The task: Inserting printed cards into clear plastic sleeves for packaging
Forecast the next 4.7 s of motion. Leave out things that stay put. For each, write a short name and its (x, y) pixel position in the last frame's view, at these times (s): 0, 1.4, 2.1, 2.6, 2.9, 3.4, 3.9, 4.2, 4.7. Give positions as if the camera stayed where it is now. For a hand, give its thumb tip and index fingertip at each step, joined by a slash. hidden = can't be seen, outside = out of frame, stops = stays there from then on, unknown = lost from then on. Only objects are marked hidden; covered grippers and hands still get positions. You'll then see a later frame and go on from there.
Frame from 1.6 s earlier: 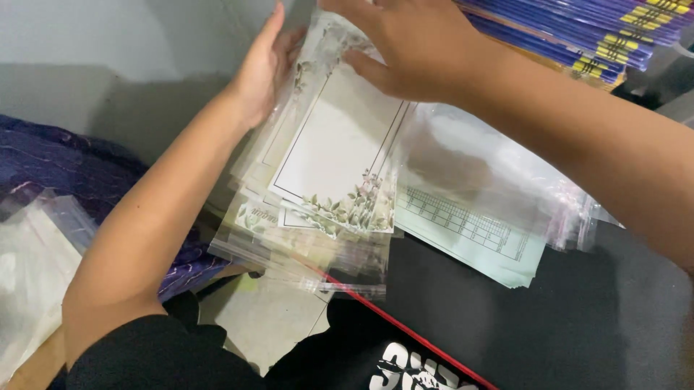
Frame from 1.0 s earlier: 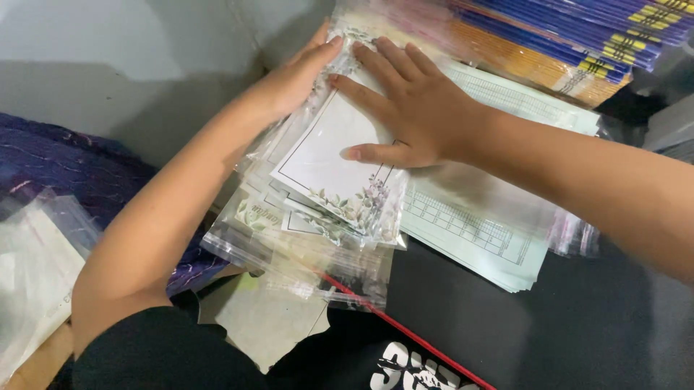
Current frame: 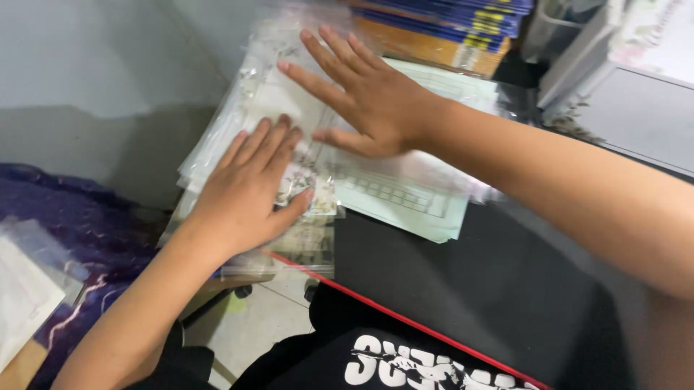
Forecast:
clear plastic sleeve: hidden (486, 138) (486, 138) (495, 138) (518, 146) (619, 203) (612, 258) (605, 275) (607, 271)
left hand: (312, 192)/(296, 128) (425, 290)/(431, 277) (425, 174)/(430, 157) (427, 152)/(423, 154) (438, 135)/(430, 137) (555, 182)/(518, 208) (561, 270)/(551, 300) (550, 309)/(585, 262) (539, 310)/(578, 241)
right hand: (317, 138)/(287, 68) (543, 271)/(584, 272) (545, 270)/(586, 272) (546, 269)/(589, 272) (548, 270)/(588, 273) outside/(580, 200) (673, 222)/(650, 190) (678, 257)/(670, 224) (564, 318)/(607, 227)

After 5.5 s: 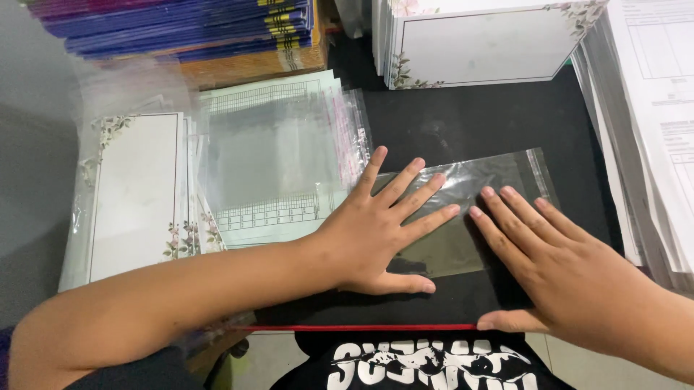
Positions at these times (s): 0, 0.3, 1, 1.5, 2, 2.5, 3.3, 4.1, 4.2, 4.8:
clear plastic sleeve: (450, 222) (445, 227) (435, 225) (447, 219) (455, 219) (467, 226) stops
left hand: (434, 292)/(459, 207) (424, 303)/(454, 219) (396, 274)/(420, 216) (408, 258)/(432, 239) (410, 265)/(427, 203) (400, 308)/(431, 235) (394, 301)/(421, 239) (419, 270)/(440, 204) (416, 270)/(437, 204) (405, 274)/(428, 211)
right hand: (479, 328)/(474, 211) (473, 333)/(472, 213) (485, 289)/(468, 215) (488, 280)/(477, 219) (548, 254)/(499, 217) (539, 275)/(505, 209) (457, 250)/(457, 168) (457, 247)/(467, 162) (456, 246)/(466, 162) (450, 270)/(440, 186)

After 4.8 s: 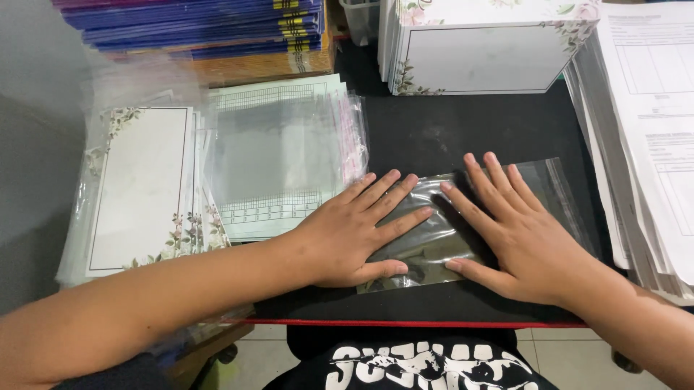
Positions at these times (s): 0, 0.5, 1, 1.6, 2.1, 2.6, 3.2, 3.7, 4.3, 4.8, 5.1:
clear plastic sleeve: (466, 226) (466, 226) (466, 226) (466, 226) (466, 226) (466, 226) (466, 226) (467, 230) (468, 174) (456, 140) (461, 142)
left hand: (406, 269)/(430, 209) (407, 270)/(431, 210) (437, 283)/(464, 203) (409, 285)/(433, 220) (397, 288)/(406, 211) (434, 299)/(462, 223) (421, 275)/(441, 208) (384, 202)/(378, 186) (367, 148)/(379, 124) (379, 125)/(380, 98) (431, 175)/(419, 138)
right hand: (451, 266)/(444, 184) (476, 228)/(490, 154) (453, 259)/(447, 182) (456, 255)/(445, 184) (455, 257)/(444, 184) (457, 259)/(451, 184) (471, 243)/(483, 168) (542, 220)/(526, 166) (555, 144)/(551, 118) (519, 118)/(525, 98) (482, 151)/(494, 135)

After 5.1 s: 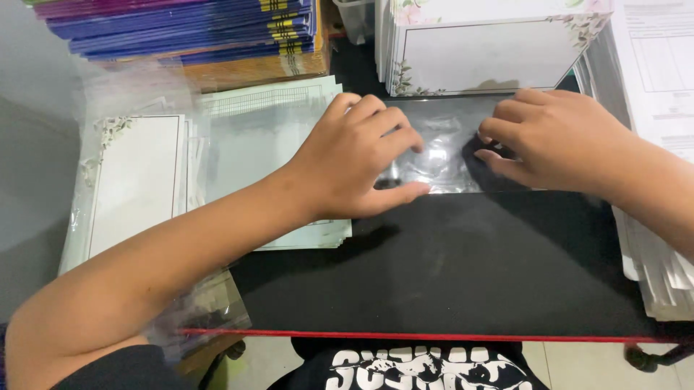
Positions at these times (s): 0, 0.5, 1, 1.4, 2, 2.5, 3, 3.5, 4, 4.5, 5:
folded floral card: hidden outside outside (540, 19) (461, 172) (448, 171) (465, 147) (442, 198) (481, 130) (476, 124) (469, 133)
left hand: (427, 186)/(413, 148) (446, 41)/outside (428, 13)/outside outside (388, 130)/(412, 129) (371, 126)/(389, 113) (366, 133)/(383, 120) (392, 172)/(402, 156) (360, 120)/(358, 90) (344, 117)/(348, 109) (357, 123)/(356, 87)
right hand: (483, 156)/(497, 139) (481, 151)/(487, 134) (481, 151)/(487, 137) (515, 110)/(524, 80) (518, 112)/(510, 101) (503, 126)/(519, 156) (539, 67)/(518, 61) (498, 141)/(483, 154) (562, 41)/(548, 62) (550, 48)/(544, 76) (543, 61)/(537, 84)

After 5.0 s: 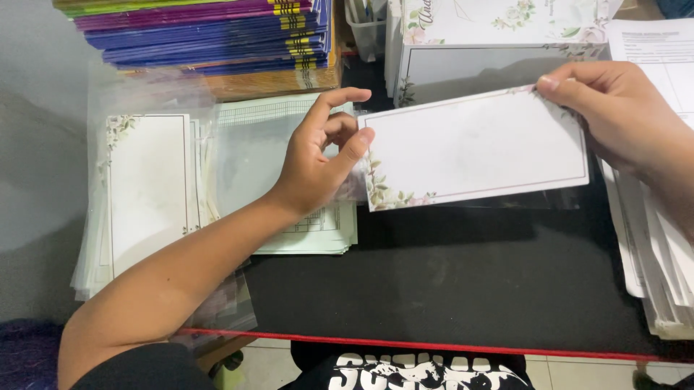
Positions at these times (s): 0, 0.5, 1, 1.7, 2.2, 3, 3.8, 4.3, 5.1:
folded floral card: (473, 146) (457, 210) (461, 225) (467, 235) (481, 168) (467, 189) (504, 126) (502, 191) (506, 158)
floral card in plastic sleeve: (150, 193) (150, 193) (150, 193) (150, 193) (150, 193) (150, 193) (150, 193) (150, 193) (178, 192)
left hand: (368, 133)/(368, 100) (393, 175)/(402, 159) (404, 196)/(400, 204) (406, 208)/(383, 221) (381, 149)/(366, 173) (384, 157)/(372, 178) (406, 204)/(410, 178) (400, 203)/(396, 181) (383, 172)/(384, 155)
right hand: (544, 82)/(538, 103) (513, 148)/(511, 171) (510, 179)/(506, 199) (513, 191)/(497, 209) (537, 94)/(542, 121) (507, 146)/(504, 161) (536, 107)/(520, 124) (520, 131)/(510, 159) (547, 109)/(534, 133)

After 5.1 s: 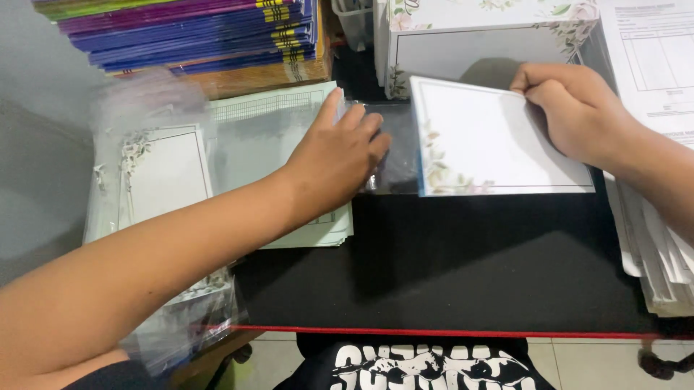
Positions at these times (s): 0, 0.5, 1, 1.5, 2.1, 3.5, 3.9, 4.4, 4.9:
folded floral card: (499, 141) (544, 114) (515, 139) (519, 137) (514, 142) (512, 147) (512, 150) (508, 153) (507, 156)
floral card in plastic sleeve: (168, 190) (221, 227) (221, 225) (192, 222) (182, 211) (142, 222) (138, 218) (129, 222) (129, 222)
pile of sleeved floral cards: (154, 206) (154, 206) (154, 206) (154, 206) (154, 206) (118, 237) (113, 235) (106, 236) (106, 237)
left hand: (376, 161)/(376, 144) (364, 168)/(358, 150) (208, 201)/(140, 225) (152, 208)/(141, 224) (154, 178)/(37, 115) (200, 214)/(133, 145) (188, 212)/(129, 144) (184, 217)/(134, 149) (182, 206)/(134, 152)
right hand: (537, 89)/(525, 114) (544, 69)/(518, 103) (521, 70)/(514, 114) (522, 70)/(524, 103) (518, 78)/(518, 107) (513, 85)/(513, 113) (512, 87)/(510, 113) (508, 91)/(506, 116) (505, 91)/(506, 117)

